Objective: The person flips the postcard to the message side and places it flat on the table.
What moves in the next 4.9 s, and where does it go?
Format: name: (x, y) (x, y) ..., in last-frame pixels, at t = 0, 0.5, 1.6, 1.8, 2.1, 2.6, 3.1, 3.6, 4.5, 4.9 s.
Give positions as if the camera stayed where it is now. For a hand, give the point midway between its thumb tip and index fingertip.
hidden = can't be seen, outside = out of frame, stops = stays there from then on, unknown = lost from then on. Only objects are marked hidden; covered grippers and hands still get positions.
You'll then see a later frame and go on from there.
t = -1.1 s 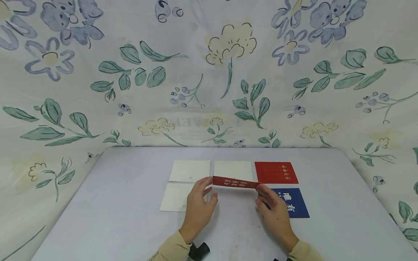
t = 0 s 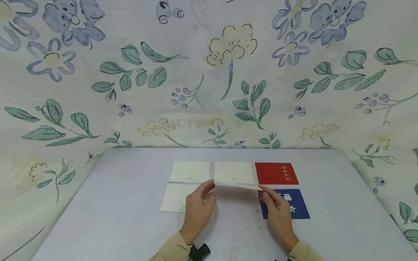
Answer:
dark red postcard with large white characters: (238, 186) (238, 188) (238, 190) (238, 191) (238, 193) (237, 194) (236, 196) (236, 196) stops
left hand: (203, 185) (204, 184) (205, 186) (206, 187) (205, 190) (205, 193) (204, 192) (203, 193) (204, 196) (204, 198)
right hand: (250, 188) (251, 188) (251, 188) (251, 189) (250, 191) (249, 193) (248, 194) (248, 195) (245, 197) (244, 199)

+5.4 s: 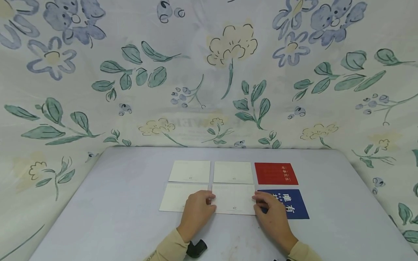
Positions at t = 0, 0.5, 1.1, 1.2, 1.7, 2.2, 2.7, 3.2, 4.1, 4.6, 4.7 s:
left hand: (203, 200) (203, 201) (203, 202) (203, 201) (204, 201) (204, 199) (206, 198) (209, 190) (227, 176) (237, 170) (239, 170)
right hand: (242, 200) (241, 202) (240, 204) (240, 204) (240, 204) (240, 202) (241, 199) (247, 190) (265, 174) (272, 169) (273, 168)

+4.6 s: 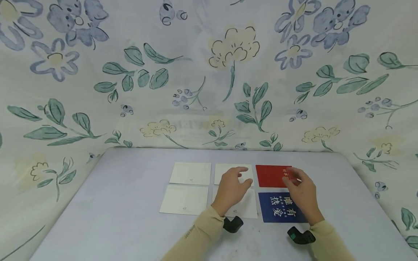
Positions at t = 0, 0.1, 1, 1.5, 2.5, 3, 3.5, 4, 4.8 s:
left hand: (238, 173) (240, 172) (256, 168) (257, 169) (258, 170) (253, 166) stops
right hand: (273, 171) (274, 170) (279, 168) (279, 170) (281, 170) (286, 169) stops

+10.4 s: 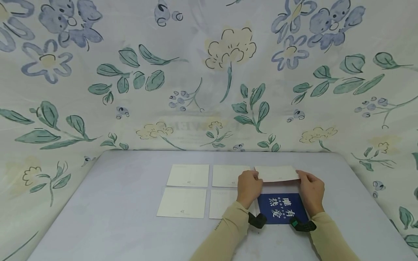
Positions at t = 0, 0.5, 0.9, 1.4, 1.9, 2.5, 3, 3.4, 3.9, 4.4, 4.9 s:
right hand: (288, 170) (287, 171) (286, 171) (284, 174) (283, 175) (280, 177) (280, 177) (280, 177) (281, 176) (281, 175) (282, 171)

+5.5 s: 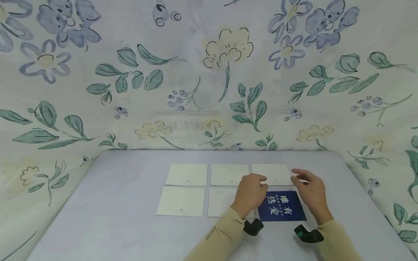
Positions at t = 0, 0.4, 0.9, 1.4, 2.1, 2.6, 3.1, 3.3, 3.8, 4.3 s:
left hand: (255, 181) (249, 184) (251, 195) (252, 201) (255, 207) (256, 209) (258, 208) (258, 207) (256, 204) (256, 203)
right hand: (281, 172) (281, 179) (283, 190) (281, 195) (281, 197) (281, 197) (284, 196) (285, 196) (288, 194) (290, 193)

